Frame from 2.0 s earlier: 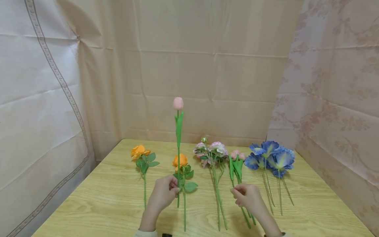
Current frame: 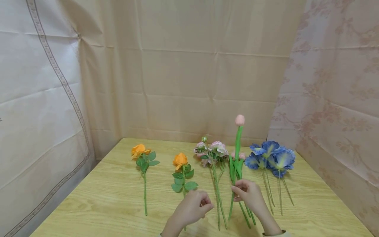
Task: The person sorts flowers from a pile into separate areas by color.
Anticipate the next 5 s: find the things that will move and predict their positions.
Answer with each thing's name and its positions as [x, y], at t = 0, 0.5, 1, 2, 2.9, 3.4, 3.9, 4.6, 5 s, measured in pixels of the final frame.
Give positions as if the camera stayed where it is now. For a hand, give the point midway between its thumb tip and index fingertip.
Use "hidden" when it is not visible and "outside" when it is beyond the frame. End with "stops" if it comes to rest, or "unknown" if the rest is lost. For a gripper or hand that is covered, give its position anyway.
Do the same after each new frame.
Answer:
pink tulip: [236, 165] [241, 178] [241, 182] stops
left hand: [214, 208] [213, 210] [213, 212] [211, 213] [155, 192] [145, 194] unknown
right hand: [232, 187] [243, 196] [245, 199] [246, 200] [243, 199] stops

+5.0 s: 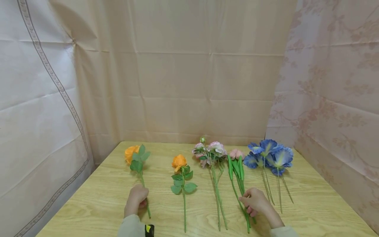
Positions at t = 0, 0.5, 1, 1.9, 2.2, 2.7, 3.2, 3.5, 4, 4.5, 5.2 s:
orange rose with leafy stem: [141, 174] [146, 167] [160, 165] [189, 163] [196, 163] [205, 163] [209, 165] [209, 165] [211, 165] [210, 164] [207, 169]
left hand: [145, 195] [150, 191] [164, 187] [191, 195] [197, 197] [205, 199] [209, 202] stops
right hand: [241, 200] [240, 198] [237, 199] [232, 201] [228, 203] [222, 206] [215, 207] [212, 209] [209, 212] [208, 211] [207, 213]

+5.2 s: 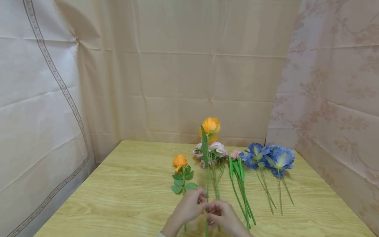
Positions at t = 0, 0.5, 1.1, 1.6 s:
orange rose with leafy stem: [208, 169] [200, 173] [188, 176] [186, 184]
left hand: [209, 202] [199, 200] [193, 199] [191, 198]
right hand: [207, 213] [202, 216] [193, 215] [189, 215]

